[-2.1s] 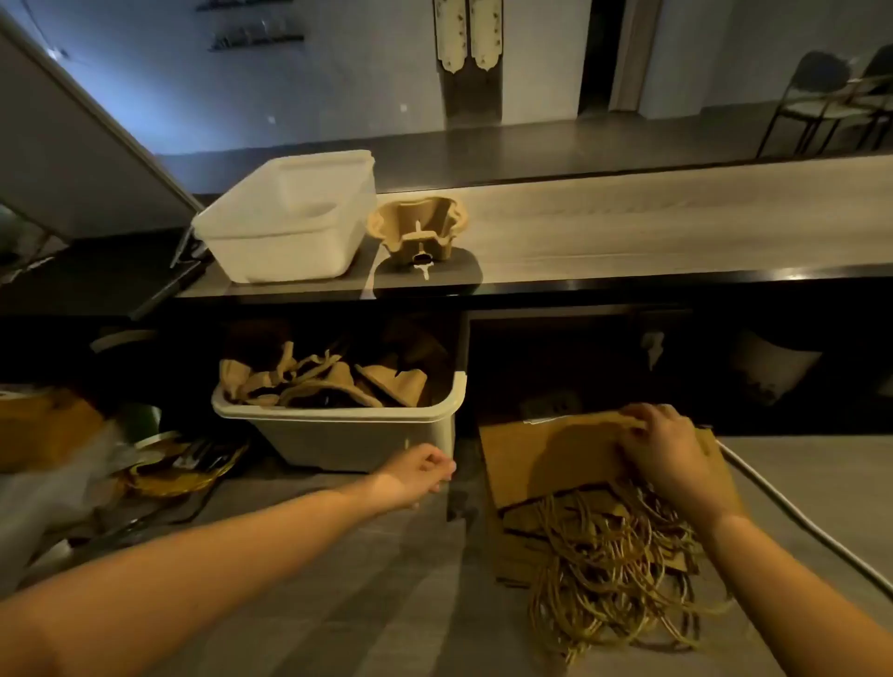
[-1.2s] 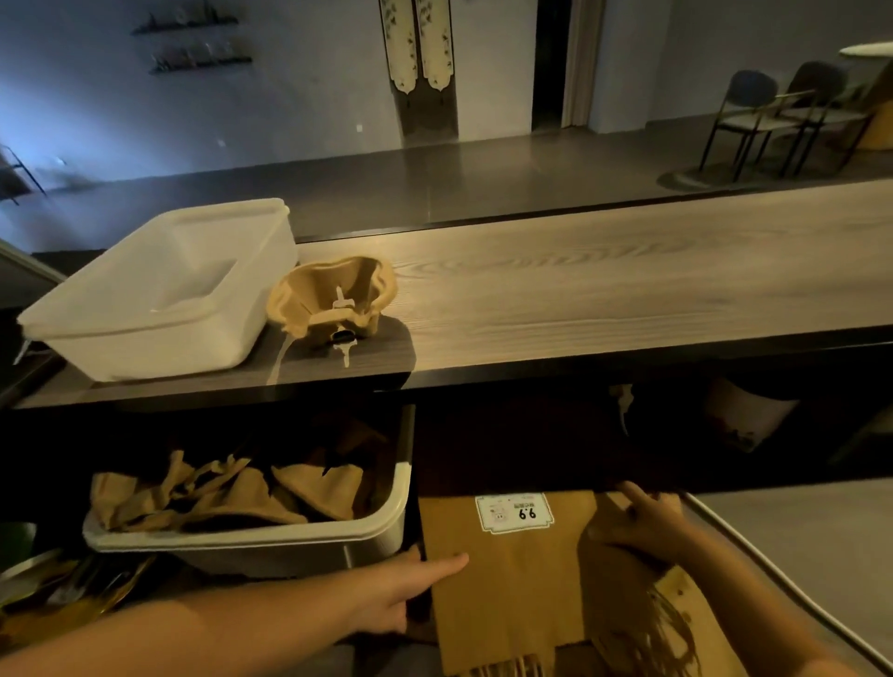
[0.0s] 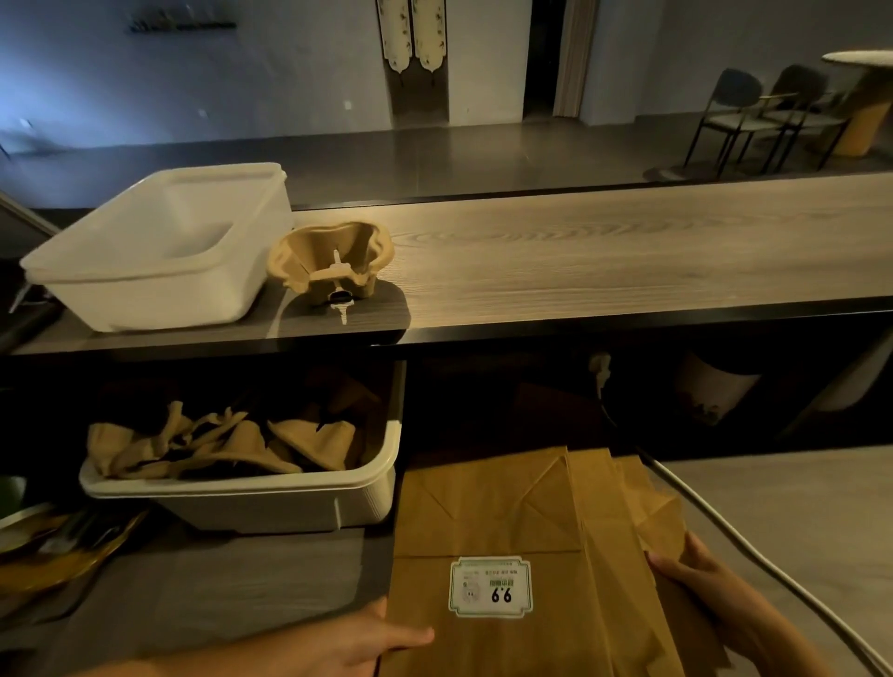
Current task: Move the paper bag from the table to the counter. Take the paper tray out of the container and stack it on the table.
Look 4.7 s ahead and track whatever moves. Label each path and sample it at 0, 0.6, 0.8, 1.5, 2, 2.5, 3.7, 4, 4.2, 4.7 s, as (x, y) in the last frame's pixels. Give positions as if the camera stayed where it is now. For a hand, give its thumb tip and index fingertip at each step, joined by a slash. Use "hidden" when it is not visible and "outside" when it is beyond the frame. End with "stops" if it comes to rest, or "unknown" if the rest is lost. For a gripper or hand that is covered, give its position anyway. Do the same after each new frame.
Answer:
stack of brown paper bags: (516, 586) (517, 608) (513, 612) (529, 592) (546, 594) (570, 585) stops
white plastic container with handles: (251, 461) (251, 461) (251, 461) (251, 461) (251, 461) (260, 468) (265, 516) stops
brown pulp cup tray: hidden hidden hidden hidden hidden (100, 459) (141, 463) (116, 464) (121, 461) (89, 472)
brown pulp cup tray: (314, 442) (314, 442) (314, 442) (314, 442) (314, 442) (314, 442) (332, 446) (331, 452) (302, 472) outside
left hand: (447, 630)/(434, 589) (439, 623)/(425, 597) (431, 611)/(417, 591) (453, 565)/(421, 525) (448, 542)/(415, 490) (258, 490)/(267, 456) (185, 471)/(173, 418) (208, 480)/(185, 414) (182, 468)/(178, 412) (83, 525)/(75, 464)
right hand: (644, 560)/(648, 531) (647, 579)/(656, 550) (654, 611)/(659, 580) (610, 497)/(621, 467) (548, 490)/(558, 449) (325, 470)/(309, 438) (350, 456)/(356, 396) (365, 453)/(359, 404) (353, 471)/(336, 418) (345, 640)/(317, 574)

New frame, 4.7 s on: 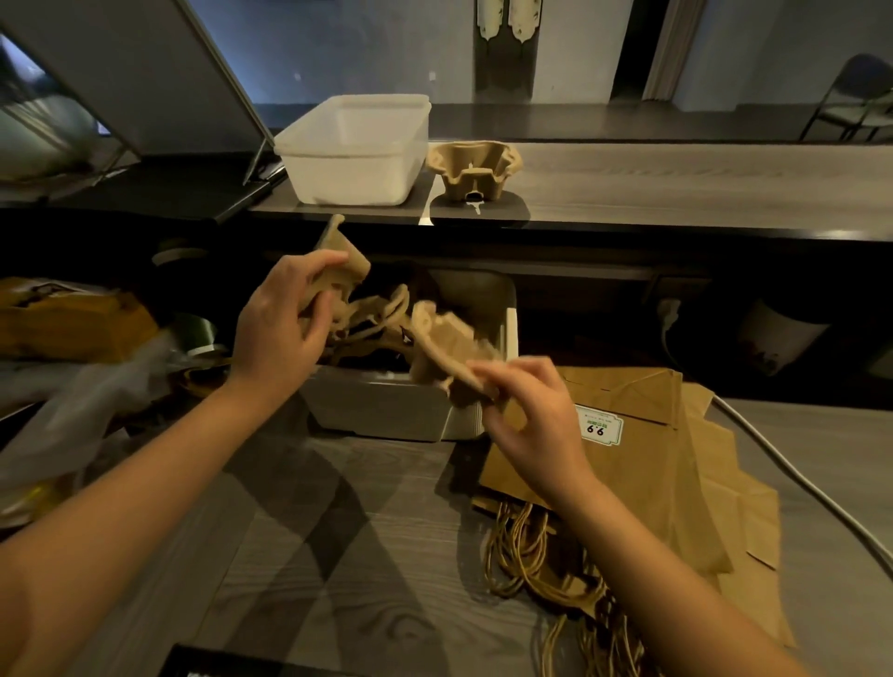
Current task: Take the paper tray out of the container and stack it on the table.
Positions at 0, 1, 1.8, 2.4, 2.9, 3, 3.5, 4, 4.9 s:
brown pulp cup tray: (332, 265) (349, 458) (331, 464) stops
brown pulp cup tray: (446, 349) (413, 465) (413, 465) (413, 465) hidden hidden hidden hidden hidden
brown pulp cup tray: hidden (430, 335) (457, 307) (433, 454) (439, 437) stops
brown pulp cup tray: hidden (355, 346) (366, 319) (319, 474) (323, 480) (310, 494) (274, 538) (304, 457) (274, 482)
brown pulp cup tray: hidden (357, 320) (369, 295) (364, 464) (371, 465) (365, 475) (349, 505) (368, 520) (394, 558)
brown pulp cup tray: hidden (368, 304) (376, 267) (371, 432) (368, 427) (359, 435) (348, 425) (348, 425) (363, 434)
left hand: (334, 291)/(339, 249) (373, 493)/(383, 483) (344, 319)/(376, 270) (331, 449)/(366, 432) (343, 452)/(375, 438) (332, 463)/(364, 456) (324, 510)/(347, 512) (320, 427)/(350, 403) (345, 444)/(348, 394)
right hand: (479, 396)/(467, 350) (408, 374)/(406, 353) (497, 300)/(491, 280) (461, 431)/(470, 398) (375, 471)/(372, 432) (378, 468)/(376, 450) (386, 498)/(375, 494) (409, 488)/(389, 483) (424, 518)/(405, 505)

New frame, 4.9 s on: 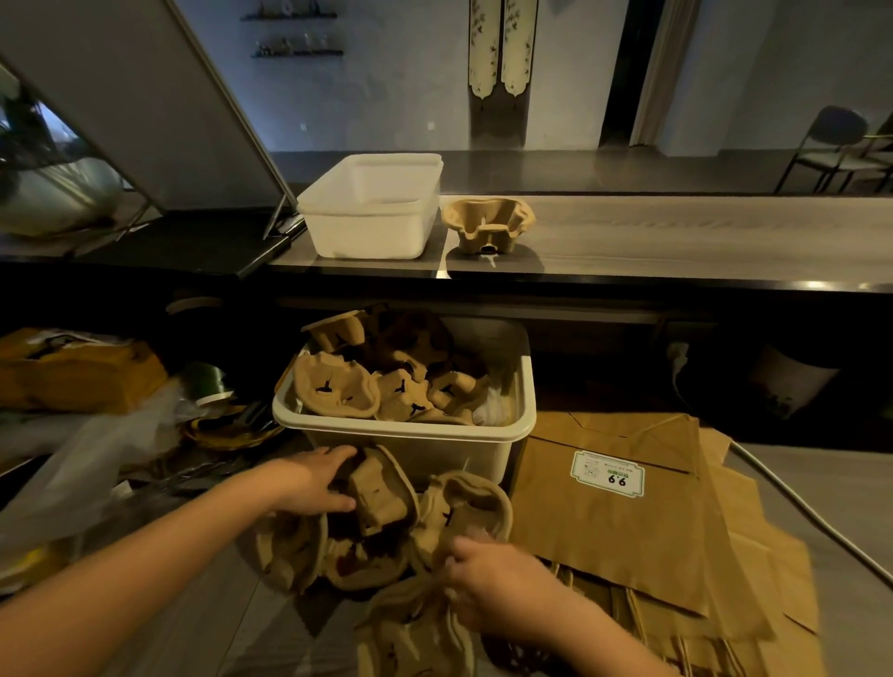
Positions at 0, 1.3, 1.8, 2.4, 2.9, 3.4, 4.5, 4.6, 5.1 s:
brown pulp cup tray: (380, 491) (335, 548) stops
brown pulp cup tray: (336, 385) (298, 543) (354, 509) stops
brown pulp cup tray: hidden (465, 381) (449, 508) (456, 528) (455, 514) stops
brown pulp cup tray: (336, 331) (336, 331) (336, 331) (336, 331) (336, 331) (350, 335) (386, 494) (379, 496) (373, 501)
brown pulp cup tray: hidden hidden (453, 394) (453, 394) (453, 394) (445, 396) (443, 382) (441, 386) (443, 357)
left hand: (358, 500)/(360, 444) (319, 508)/(352, 515) (363, 476)/(387, 475) (350, 457)/(366, 453) (372, 399)/(383, 392) (370, 359)/(363, 334) (375, 520)/(413, 477) (384, 476)/(415, 448) (381, 400)/(378, 374)
right hand: (443, 583)/(421, 566) (503, 373)/(504, 364) (485, 471)/(480, 463) (476, 482)/(474, 460) (454, 382)/(456, 366) (449, 394)/(443, 357) (437, 393)/(449, 343) (449, 388)/(453, 352) (477, 347)/(475, 334)

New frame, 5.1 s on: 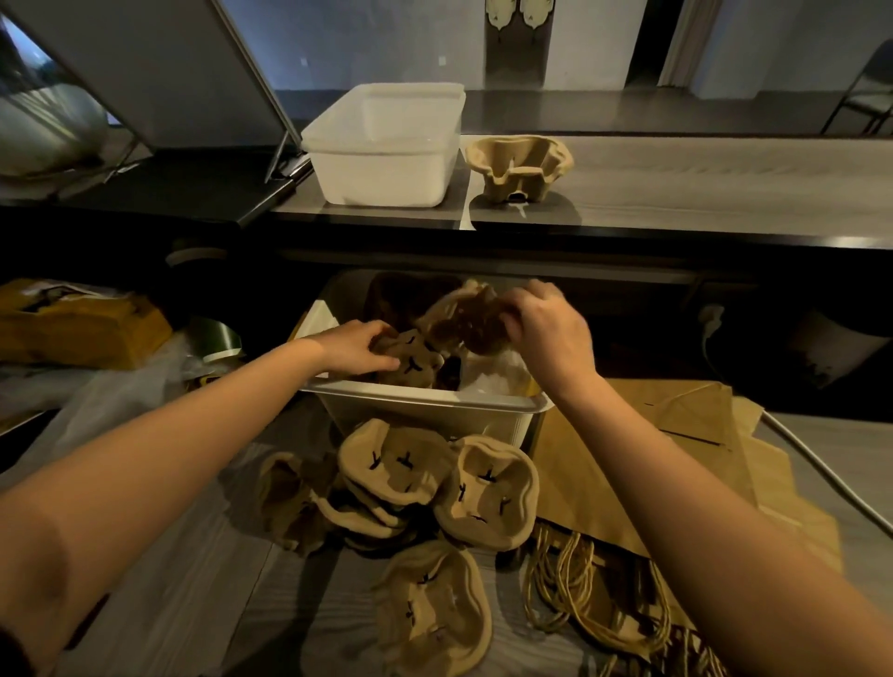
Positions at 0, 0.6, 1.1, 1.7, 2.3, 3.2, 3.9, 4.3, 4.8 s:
brown pulp cup tray: (463, 318) (417, 450) (485, 481) (478, 485) (480, 480) (485, 477) (487, 493) stops
brown pulp cup tray: (407, 359) (405, 357) (400, 346) (343, 388) (301, 500) (324, 584) stops
brown pulp cup tray: hidden (441, 342) (441, 342) (441, 342) (441, 342) (441, 342) (437, 336) (439, 353) (408, 341)
brown pulp cup tray: hidden hidden hidden hidden (367, 363) (367, 363) (367, 363) (388, 362) (348, 349)
left hand: (397, 362)/(393, 334) (401, 385)/(394, 332) (397, 369)/(387, 304) (304, 425)/(352, 333) (255, 543)/(311, 441) (289, 601)/(330, 511) (363, 339)/(363, 316) (383, 374)/(383, 323) (382, 364)/(373, 324)
right hand: (502, 308)/(500, 294) (444, 405)/(442, 400) (487, 419)/(486, 401) (481, 448)/(481, 438) (473, 452)/(471, 442) (471, 432)/(468, 420) (443, 344)/(443, 303) (442, 327)/(439, 322) (435, 315)/(431, 301)

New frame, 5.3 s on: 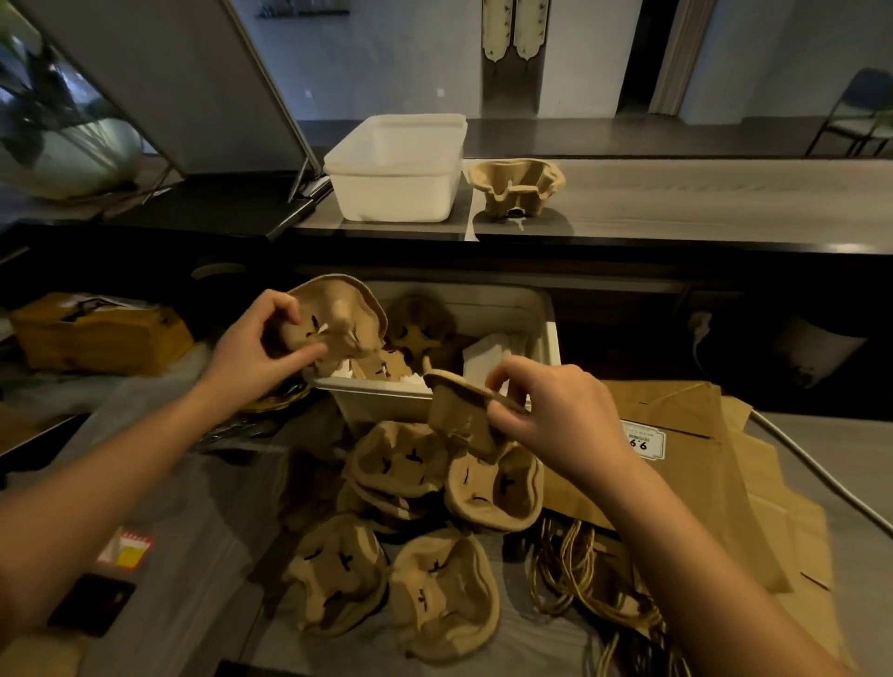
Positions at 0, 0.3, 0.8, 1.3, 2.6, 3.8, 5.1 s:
brown pulp cup tray: (472, 409) (491, 459) (485, 468) (495, 475) stops
brown pulp cup tray: (335, 321) (325, 432) (313, 470) stops
brown pulp cup tray: (380, 366) (380, 366) (380, 366) (380, 366) (389, 344) (343, 478) (404, 459)
brown pulp cup tray: (419, 324) (419, 324) (419, 324) (419, 324) (432, 313) (432, 580) (444, 570)
brown pulp cup tray: hidden hidden hidden hidden hidden (430, 381) (440, 357)
left hand: (324, 351)/(303, 322) (316, 451)/(308, 438) (307, 537)/(323, 533) (327, 484)/(346, 484) (386, 358)/(384, 315) (327, 502)/(325, 467) (403, 466)/(420, 413)
right hand: (476, 393)/(478, 383) (495, 433)/(506, 420) (450, 480)/(469, 454) (455, 388)/(466, 388) (432, 298)/(434, 295) outside/(410, 650) (431, 346)/(433, 337)

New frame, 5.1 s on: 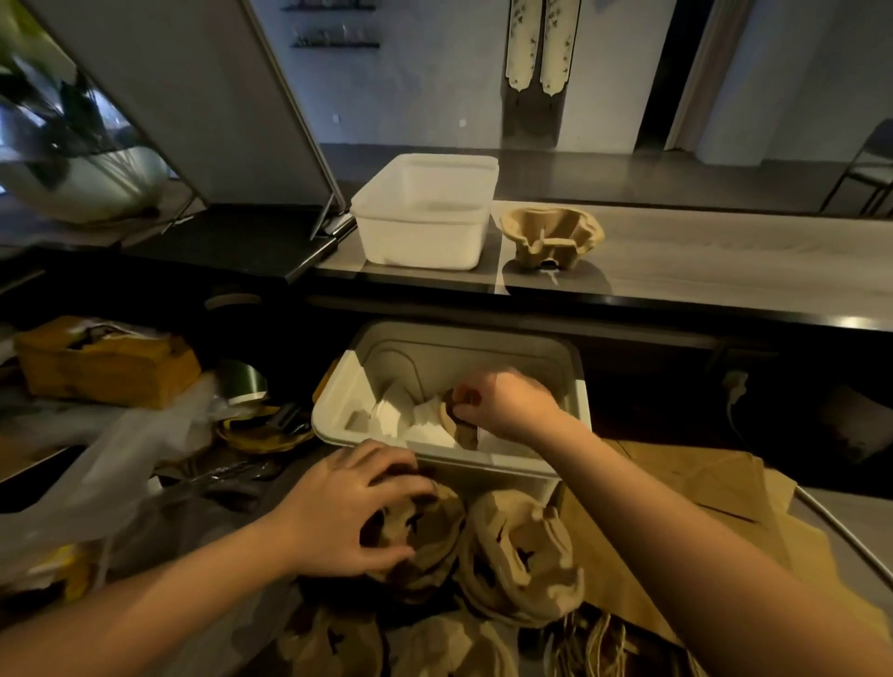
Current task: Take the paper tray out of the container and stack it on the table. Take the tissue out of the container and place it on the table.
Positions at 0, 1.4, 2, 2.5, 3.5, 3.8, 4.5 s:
brown pulp cup tray: (416, 530) (396, 529) stops
brown pulp cup tray: (460, 416) (461, 357) (467, 521) (486, 496) (513, 527) (513, 526) (500, 540)
white tissues: (412, 422) (412, 422) (412, 422) (412, 422) (412, 422) (412, 422) (450, 418)
left hand: (416, 546)/(437, 481) (412, 403)/(404, 416) (402, 395)/(399, 413) (394, 366)/(393, 384) (423, 393)/(426, 396) (424, 394)/(428, 395) (420, 429)/(455, 404)
right hand: (451, 401)/(453, 390) (464, 375)/(465, 313) (505, 533)/(477, 507) (471, 548)/(461, 522) (495, 460)/(535, 508) (514, 432)/(538, 485) (479, 396)/(485, 398)

